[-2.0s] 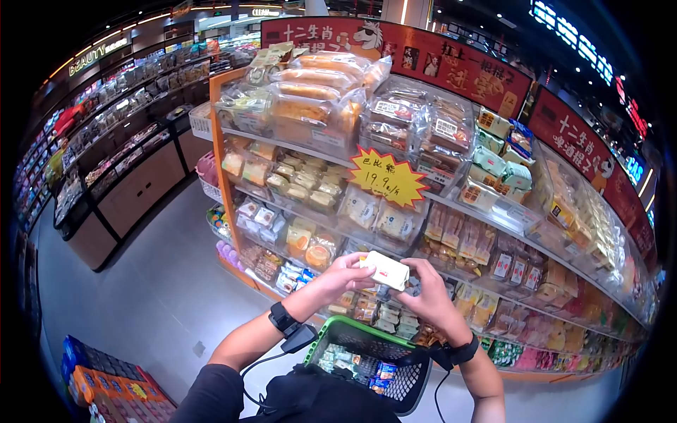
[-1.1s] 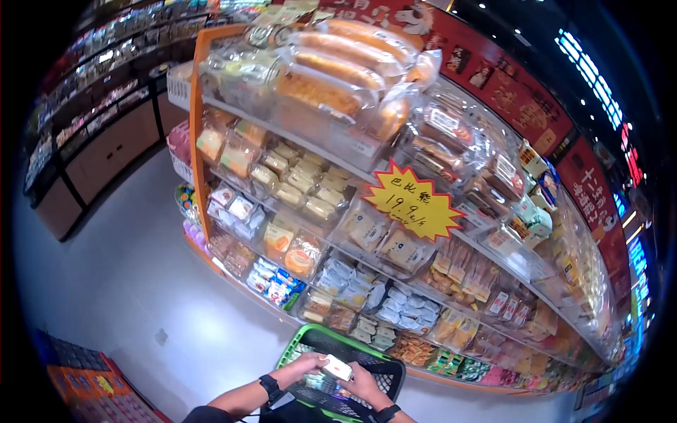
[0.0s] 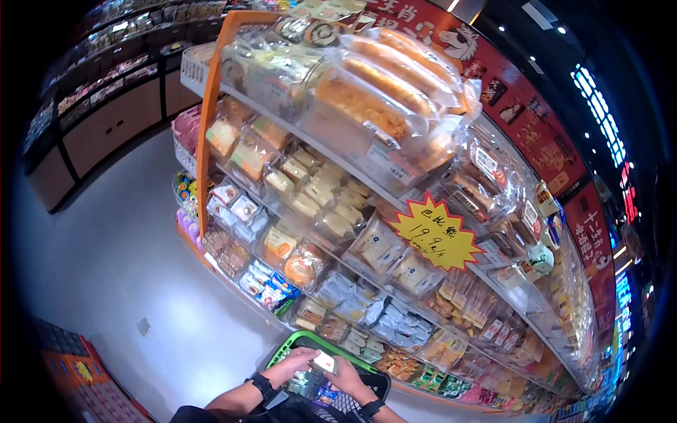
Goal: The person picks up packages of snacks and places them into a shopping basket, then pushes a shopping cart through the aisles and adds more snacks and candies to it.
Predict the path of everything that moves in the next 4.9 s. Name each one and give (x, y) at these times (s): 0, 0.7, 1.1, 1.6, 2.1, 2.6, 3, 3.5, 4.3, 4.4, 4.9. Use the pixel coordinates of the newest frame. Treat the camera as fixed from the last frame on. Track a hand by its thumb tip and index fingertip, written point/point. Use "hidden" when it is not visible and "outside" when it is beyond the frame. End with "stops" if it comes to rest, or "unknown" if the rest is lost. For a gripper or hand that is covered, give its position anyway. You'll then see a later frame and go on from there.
pale green and white snack packet: (325, 362) (333, 389) (312, 401) (298, 375) (316, 390) hidden hidden hidden hidden hidden hidden
left hand: (319, 351)/(319, 355) (329, 380)/(329, 384) (306, 396)/(301, 397) (292, 381)/(289, 381) (304, 404)/(304, 404) (369, 357)/(368, 354) (498, 327)/(495, 314) (541, 277)/(548, 261) (532, 267)/(541, 237) stops
right hand: (325, 374)/(334, 357) (331, 400)/(337, 388) (314, 409)/(318, 404) (302, 387)/(303, 380) (338, 416)/(341, 415) (405, 376)/(408, 369) (549, 303)/(554, 295) (524, 264)/(542, 238) (524, 260)/(532, 247) (525, 260)/(532, 248) (530, 262)/(535, 251)

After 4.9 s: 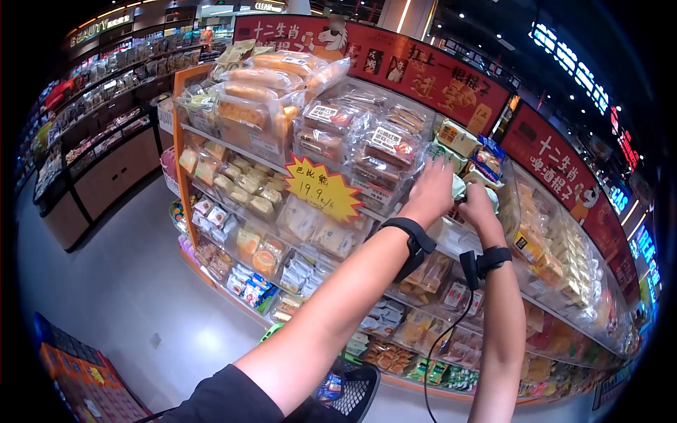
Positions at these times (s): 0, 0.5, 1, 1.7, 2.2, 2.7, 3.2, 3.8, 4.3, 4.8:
bunch of mint green snack packets: (468, 191) (471, 177) (478, 178) (470, 190) (477, 189) (469, 194) (465, 185) (351, 315) (291, 380) (285, 363)
left hand: (445, 198)/(448, 166) (451, 192)/(451, 165) (469, 184)/(446, 148) (460, 177)/(443, 154) (461, 164)/(442, 160) (452, 146)/(448, 154) (479, 187)/(462, 164) (357, 323)/(354, 296) (297, 380)/(294, 381) (287, 371)/(287, 370)
right hand: (457, 203)/(463, 191) (463, 197)/(479, 188) (489, 181)/(486, 179) (478, 212)/(480, 190) (488, 185)/(483, 173) (469, 195)/(470, 174) (456, 206)/(476, 174) (352, 333)/(366, 297) (287, 386)/(295, 377) (284, 374)/(289, 365)

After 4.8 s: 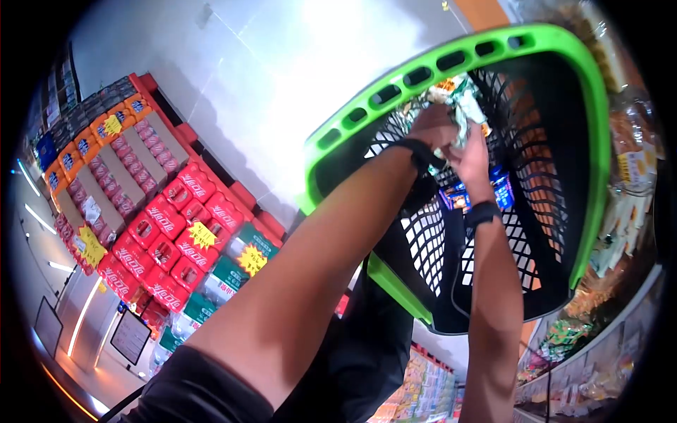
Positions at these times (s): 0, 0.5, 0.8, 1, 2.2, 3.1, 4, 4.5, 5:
bunch of mint green snack packets: (461, 114) (449, 124) (458, 217) (458, 217) hidden hidden hidden hidden hidden
left hand: (452, 130)/(450, 125) (434, 126)/(423, 102) (426, 241)/(420, 221) (472, 422)/(466, 385) unknown
right hand: (440, 140)/(462, 120) (437, 161)/(461, 135) (467, 321)/(510, 300) (463, 413)/(510, 401) unknown

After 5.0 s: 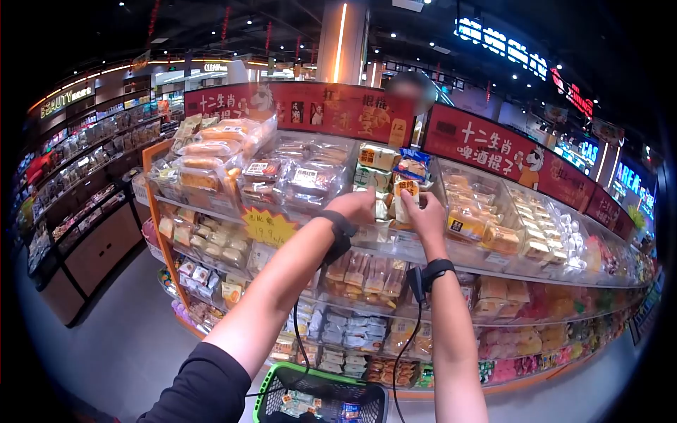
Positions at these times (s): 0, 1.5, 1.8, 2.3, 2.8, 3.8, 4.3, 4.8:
cream and orange chip packet: (379, 208) (350, 231) (319, 324) (302, 386) (295, 399) stops
cream and orange chip packet: (405, 201) (386, 248) (339, 333) (322, 389) (308, 397) (309, 404) stops
left hand: (372, 219)/(368, 200) (335, 245)/(330, 227) (310, 332)/(308, 309) (304, 388)/(304, 385) (295, 401)/(293, 401) (312, 394)/(312, 385) (284, 382)/(285, 381) (260, 372)/(265, 373)
right hand: (405, 193)/(416, 199) (397, 232)/(381, 239) (340, 319)/(334, 321) (322, 386)/(318, 386) (307, 396)/(309, 394) (311, 403)/(312, 402) (351, 404)/(351, 404) (363, 351)/(371, 338)

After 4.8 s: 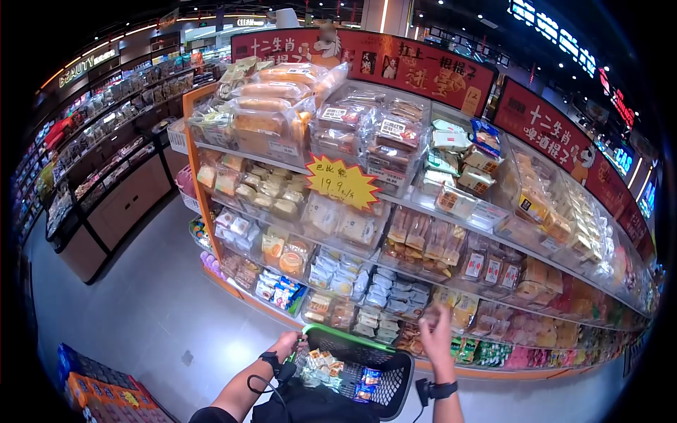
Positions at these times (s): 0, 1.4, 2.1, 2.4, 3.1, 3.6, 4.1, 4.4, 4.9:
left hand: (300, 333)/(304, 335) (311, 362)/(312, 366) (255, 350)/(259, 349) (239, 368)/(243, 369) (232, 372)/(236, 372) (234, 387)/(238, 388) (231, 383)/(239, 386) (234, 371)/(240, 373) (243, 267)/(244, 269)

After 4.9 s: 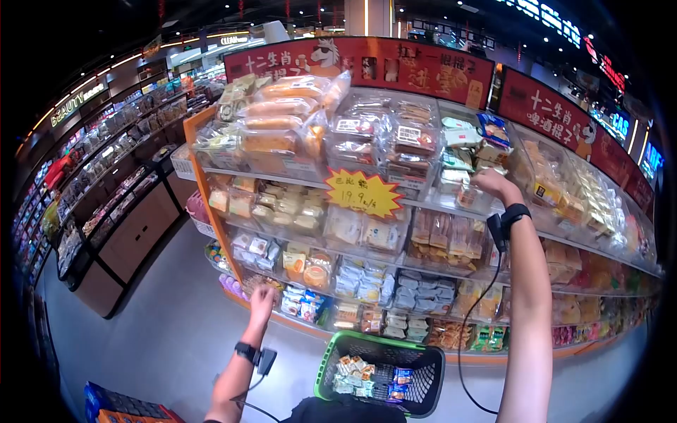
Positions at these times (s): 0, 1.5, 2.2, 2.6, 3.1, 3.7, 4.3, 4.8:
cream chip packet with orange label: (489, 169) (471, 132) (416, 158) (402, 164) (401, 163) (410, 165) (410, 197) (367, 212)
cream and orange chip packet: (492, 153) hidden (465, 150) (459, 163) (462, 163) (460, 163) (461, 164) (462, 172)
left hand: (272, 289)/(272, 291) (469, 136)/(465, 116) (409, 164)/(395, 142) (398, 169)/(383, 149) (398, 168)/(383, 151) (407, 169)/(391, 151) (413, 192)/(398, 182) (355, 211)/(363, 190)
right hand: (473, 181)/(477, 184) (478, 141)/(478, 130) (462, 149)/(465, 143) (453, 174)/(454, 168) (461, 175)/(463, 162) (451, 170)/(449, 167) (459, 174)/(463, 152) (476, 183)/(477, 174)

